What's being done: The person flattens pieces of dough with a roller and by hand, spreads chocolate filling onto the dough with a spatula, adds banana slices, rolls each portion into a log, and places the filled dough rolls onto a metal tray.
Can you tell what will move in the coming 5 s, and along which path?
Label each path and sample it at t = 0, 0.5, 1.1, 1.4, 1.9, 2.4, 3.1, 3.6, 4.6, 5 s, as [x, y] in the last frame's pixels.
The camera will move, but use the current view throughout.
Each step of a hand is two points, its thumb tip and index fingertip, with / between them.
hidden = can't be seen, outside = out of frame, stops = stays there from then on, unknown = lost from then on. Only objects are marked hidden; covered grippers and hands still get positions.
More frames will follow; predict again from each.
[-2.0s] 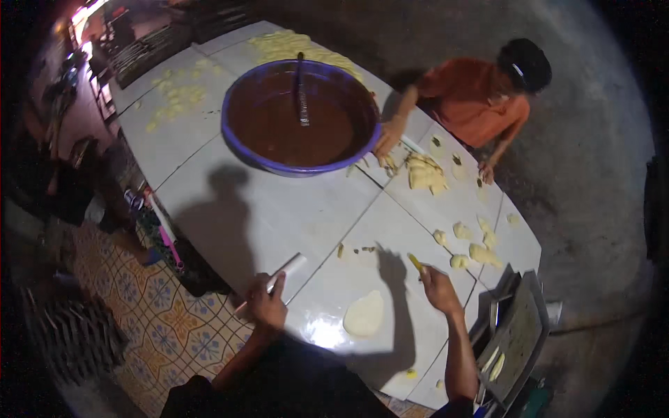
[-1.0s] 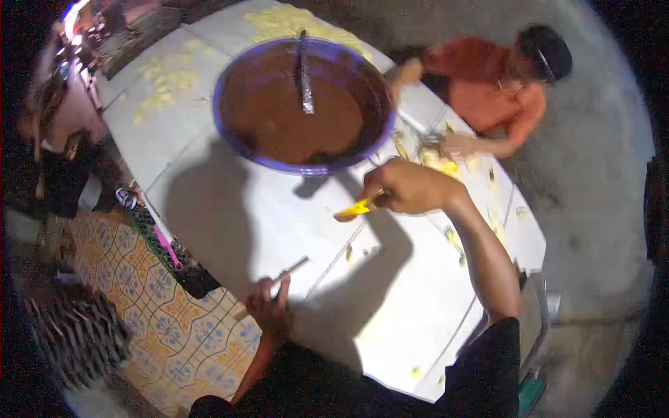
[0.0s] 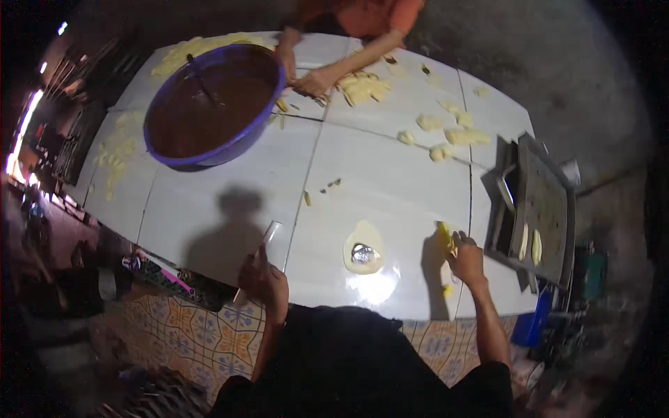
yellow plastic spatula: [448, 247] [471, 235] stops
piece of pale dough: [364, 249] [364, 249] [364, 249] [364, 249] [362, 248] [364, 241] [372, 225] [362, 288] [358, 293] [358, 293]
piece of pale dough: [406, 137] [406, 137] [406, 137] [406, 137] [406, 137] [406, 137] [406, 137] [406, 137] [357, 243] [366, 244]
short banana slice: [307, 198] [303, 202] [355, 236] [356, 249] [358, 254] hidden hidden hidden hidden hidden
left hand: [264, 265]/[259, 242] [273, 268]/[265, 247] [260, 266]/[259, 245] [265, 261]/[259, 239] [347, 271]/[350, 260] [352, 256]/[356, 246] [360, 207]/[351, 177] [342, 286]/[359, 266] [361, 245]/[362, 243] [354, 253]/[340, 231]
right hand: [444, 248]/[447, 235] [303, 211]/[300, 204] [358, 243]/[347, 235] [358, 251]/[351, 245] [366, 271]/[365, 267] [370, 254]/[369, 243] [386, 203]/[388, 192] [373, 286]/[362, 273] [373, 251]/[370, 224] [373, 256]/[374, 236]

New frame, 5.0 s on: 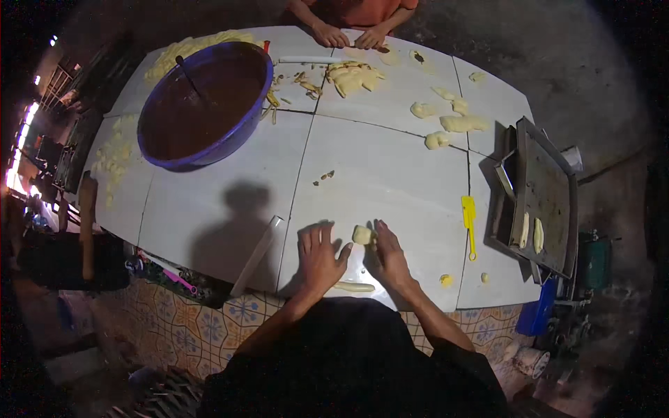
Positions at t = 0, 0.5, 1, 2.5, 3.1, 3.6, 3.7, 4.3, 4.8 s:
white rolling pin: [257, 257] [257, 257] [313, 259] [362, 226] [272, 239] [268, 239] [267, 240] [275, 242] [263, 243]
yellow plastic spatula: [469, 224] [469, 224] [469, 224] [469, 224] [470, 218] [425, 178] [382, 140] [232, 119] [367, 211]
piece of pale dough: [363, 235] [371, 254] [364, 235] stops
left hand: [351, 245]/[336, 223] [381, 269]/[374, 228] [302, 270]/[303, 255] [334, 222]/[339, 211] [263, 255]/[255, 244] [267, 259]/[252, 250] [268, 258]/[253, 250] [269, 264]/[259, 256] [262, 259]/[252, 250]
right hand: [370, 247]/[370, 227] [372, 256]/[373, 233] [374, 264]/[380, 233] [392, 235]/[394, 221] [466, 222]/[472, 214] [426, 187]/[424, 173] [384, 145]/[380, 137] [236, 128]/[234, 122] [392, 223]/[369, 213]

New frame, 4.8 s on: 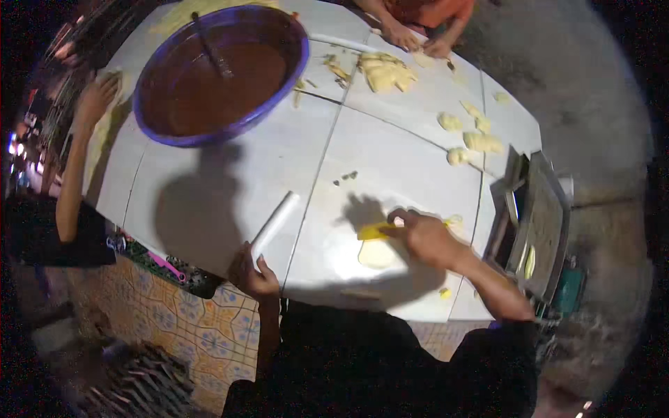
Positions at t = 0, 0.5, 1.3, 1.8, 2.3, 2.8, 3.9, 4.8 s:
white rolling pin: [266, 236] [268, 229] [274, 238] [266, 245] [265, 233] [260, 231] [298, 259] [298, 259]
yellow plastic spatula: [395, 229] [393, 267] hidden hidden hidden [471, 254] stops
bunch of banana slices: hidden [301, 83] [312, 92] [295, 122] [294, 146] [300, 147] stops
short banana slice: hidden hidden hidden [311, 91] [311, 91] [323, 112] [368, 249] hidden
long banana slice: hidden hidden hidden hidden [308, 149] [330, 164] stops
left hand: [262, 253]/[253, 242] [256, 248]/[244, 236] [258, 261]/[246, 252] [261, 263]/[246, 254] [263, 252]/[249, 243] [259, 247]/[246, 237] [357, 245]/[361, 238] [358, 244]/[366, 233]
right hand: [411, 240]/[389, 226] [388, 281]/[391, 264] [309, 107]/[308, 95] [303, 130]/[294, 121] [320, 147]/[314, 140] [324, 114]/[322, 116] [380, 253]/[376, 245] [383, 254]/[384, 244]

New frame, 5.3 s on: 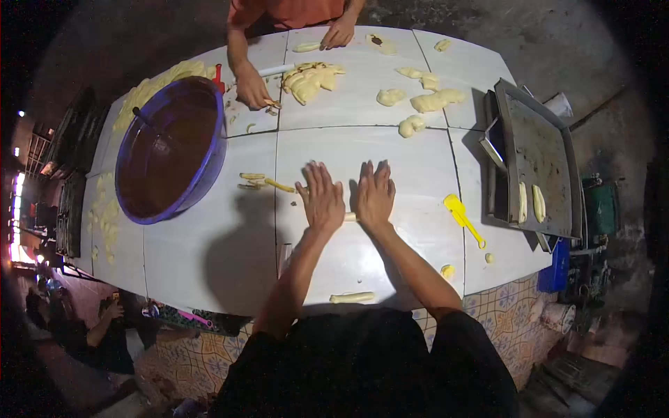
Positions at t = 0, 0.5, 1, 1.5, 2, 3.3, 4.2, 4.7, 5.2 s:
white rolling pin: [284, 266] [284, 266] [284, 266] [284, 266] [284, 266] [267, 275] [254, 263] [246, 288] [246, 288]
piece of pale dough: [352, 298] [352, 298] [352, 299] [352, 277] [521, 212] [550, 219] stops
piece of pale dough: [350, 217] [346, 224] [353, 293] [357, 275] [530, 213] [555, 220] stops
piece of pale dough: [411, 125] [411, 125] [411, 125] [411, 125] [411, 125] [411, 125] [428, 131] [354, 264] [361, 262]
left hand: [339, 183]/[318, 163] [341, 234]/[342, 211] [336, 296]/[340, 275] [338, 267]/[332, 254] [313, 278]/[304, 262] [278, 280]/[270, 259] [268, 256]/[262, 244] [357, 266]/[351, 243] [315, 244]/[305, 230]
right hand: [361, 180]/[371, 163] [365, 231]/[358, 216] [370, 297]/[358, 275] [349, 283]/[345, 260] [518, 216]/[513, 207] [330, 268]/[334, 241] [426, 118]/[429, 115] [361, 251]/[358, 239] [384, 240]/[374, 229]

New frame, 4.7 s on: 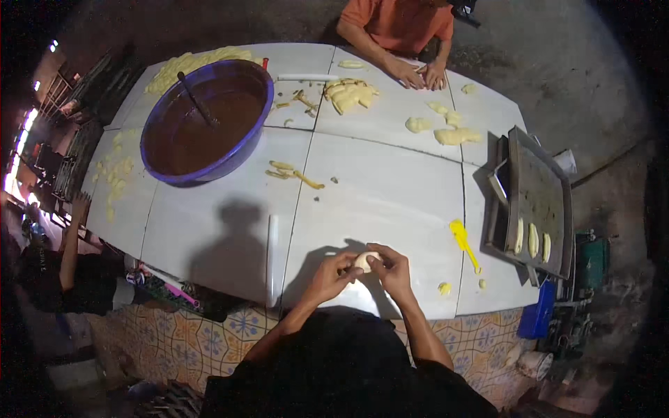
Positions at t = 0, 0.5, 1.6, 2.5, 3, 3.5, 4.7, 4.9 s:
white rolling pin: [273, 260] [273, 260] [202, 264] [353, 282] [349, 221] [308, 219] [219, 262] [217, 260]
yellow plastic spatula: [463, 243] [463, 243] [463, 243] [463, 243] [463, 243] [461, 240] [235, 129] [286, 151]
piece of pale dough: [366, 261] [381, 253] [360, 260] stops
left hand: [363, 269]/[359, 247] [329, 239]/[322, 225] [222, 273]/[198, 262] [346, 283]/[345, 267] [354, 188]/[336, 164] [330, 234]/[337, 201] [260, 276]/[256, 266] [254, 276]/[251, 260]
right hand: [369, 254]/[368, 244] [395, 245]/[387, 235] [379, 275]/[378, 257] [380, 281]/[380, 267] [400, 203]/[401, 192] [457, 238]/[462, 227] [239, 139]/[234, 143] [296, 158]/[281, 162]

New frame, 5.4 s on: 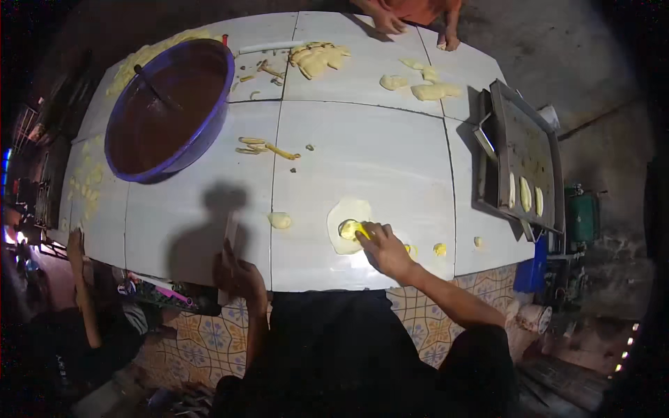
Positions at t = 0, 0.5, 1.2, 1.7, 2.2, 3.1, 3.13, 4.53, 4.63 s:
white rolling pin: [228, 256] [212, 264] [211, 262] [248, 285] [248, 285] [248, 285] [248, 285] [251, 285] [244, 297]
yellow plastic spatula: [370, 236] [446, 210] [456, 201] stops
piece of pale dough: [349, 225] [349, 225] [349, 225] [349, 225] [349, 225] [350, 218] [350, 217] [340, 275] [340, 275]
long banana slice: [283, 153] [283, 153] [307, 198] [342, 215] [347, 234] hidden hidden hidden hidden
left hand: [237, 260]/[225, 239] [242, 261]/[232, 241] [231, 252]/[218, 235] [333, 216]/[334, 208] [334, 237]/[337, 227] [337, 236]/[338, 215] [336, 233]/[333, 213] [278, 256]/[274, 247] [281, 255]/[278, 246]
right hand: [370, 250]/[359, 231] [439, 209]/[442, 192] [318, 200]/[309, 192] [357, 217]/[350, 205] [362, 235]/[355, 226] [364, 229]/[362, 217] [365, 227]/[364, 215] [301, 239]/[293, 213] [283, 230]/[276, 212]

